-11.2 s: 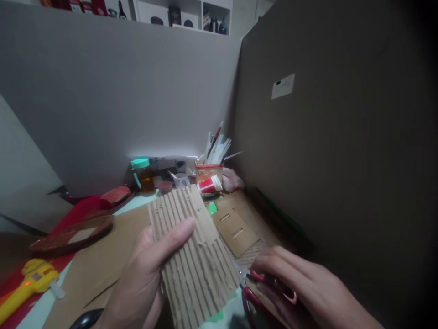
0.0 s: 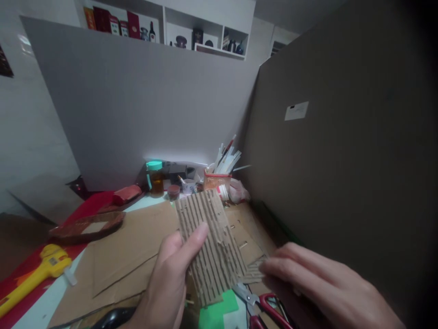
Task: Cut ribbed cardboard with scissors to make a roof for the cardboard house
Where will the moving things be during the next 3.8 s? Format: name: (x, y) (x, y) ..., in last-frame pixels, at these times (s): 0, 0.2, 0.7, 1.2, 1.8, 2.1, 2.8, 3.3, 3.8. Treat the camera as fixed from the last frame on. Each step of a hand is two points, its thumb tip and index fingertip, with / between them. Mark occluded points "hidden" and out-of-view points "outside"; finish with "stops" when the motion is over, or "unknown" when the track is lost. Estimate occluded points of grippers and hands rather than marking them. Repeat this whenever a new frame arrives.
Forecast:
ribbed cardboard piece: (209, 247) (208, 239) (208, 234) (214, 241) (215, 239) (217, 239) (215, 238) stops
left hand: (207, 224)/(213, 223) (212, 226)/(213, 220) (215, 231)/(215, 216) (223, 231)/(224, 217) (214, 220)/(224, 212) (215, 222)/(222, 210) (217, 224)/(221, 213) (216, 224)/(225, 215) (220, 230)/(223, 220)
right hand: (266, 279)/(264, 285) (245, 253)/(236, 242) (232, 233)/(234, 243) (235, 240)/(241, 254) (238, 238)/(233, 244) (240, 242)/(233, 243) (242, 243)/(244, 257) (236, 253)/(227, 246) (231, 253)/(229, 264)

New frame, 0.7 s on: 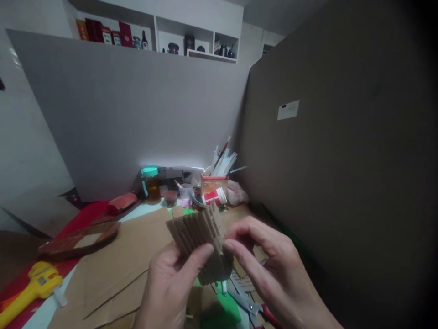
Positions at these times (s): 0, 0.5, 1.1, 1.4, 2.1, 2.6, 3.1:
ribbed cardboard piece: (203, 243) (209, 251) (210, 248) (212, 248) (210, 247) stops
left hand: (210, 240)/(210, 223) (217, 239)/(219, 223) (209, 227)/(219, 218) (210, 230)/(217, 216) (211, 231)/(216, 219) (211, 231)/(219, 221) (215, 237)/(218, 227)
right hand: (228, 241)/(230, 252) (231, 248)/(237, 263) (234, 246)/(229, 253) (236, 250)/(229, 252) (238, 251)/(241, 266) (233, 262)/(221, 256) (228, 262)/(226, 274)

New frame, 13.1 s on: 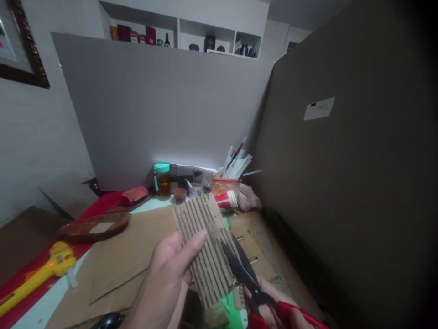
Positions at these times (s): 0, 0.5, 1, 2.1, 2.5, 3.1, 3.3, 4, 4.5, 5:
ribbed cardboard piece: (208, 249) (218, 268) (210, 248) (209, 254) (212, 250) (208, 256) (207, 268) (219, 271) (220, 299) (213, 303)
red-handled scissors: hidden hidden (270, 279) (260, 314) stops
left hand: (207, 231)/(216, 230) (221, 247)/(221, 233) (211, 230)/(216, 225) (222, 243)/(216, 224) (228, 249)/(221, 236) (230, 256)/(222, 240) (217, 247)/(223, 244) (212, 234)/(214, 227) (220, 246)/(219, 237) (218, 247)/(214, 241)

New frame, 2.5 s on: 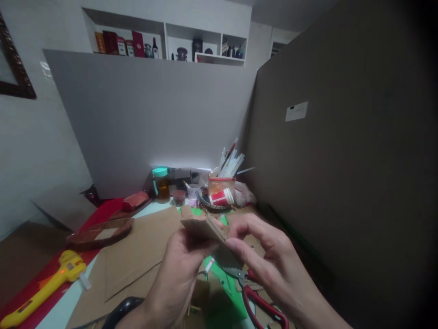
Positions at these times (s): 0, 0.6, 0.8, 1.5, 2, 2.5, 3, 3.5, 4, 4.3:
ribbed cardboard piece: (212, 239) (209, 243) (209, 252) (219, 255) (221, 276) (216, 281) (215, 285) (220, 294) (220, 285) (218, 281)
left hand: (225, 236)/(219, 227) (227, 241)/(220, 230) (216, 235)/(221, 233) (211, 226)/(212, 220) (219, 236)/(217, 230) (217, 237)/(214, 234) (223, 240)/(222, 242) (229, 248)/(223, 240) (222, 241)/(218, 236) (223, 243)/(219, 240)
right hand: (230, 236)/(233, 248) (237, 250)/(235, 266) (231, 254)/(229, 255) unknown

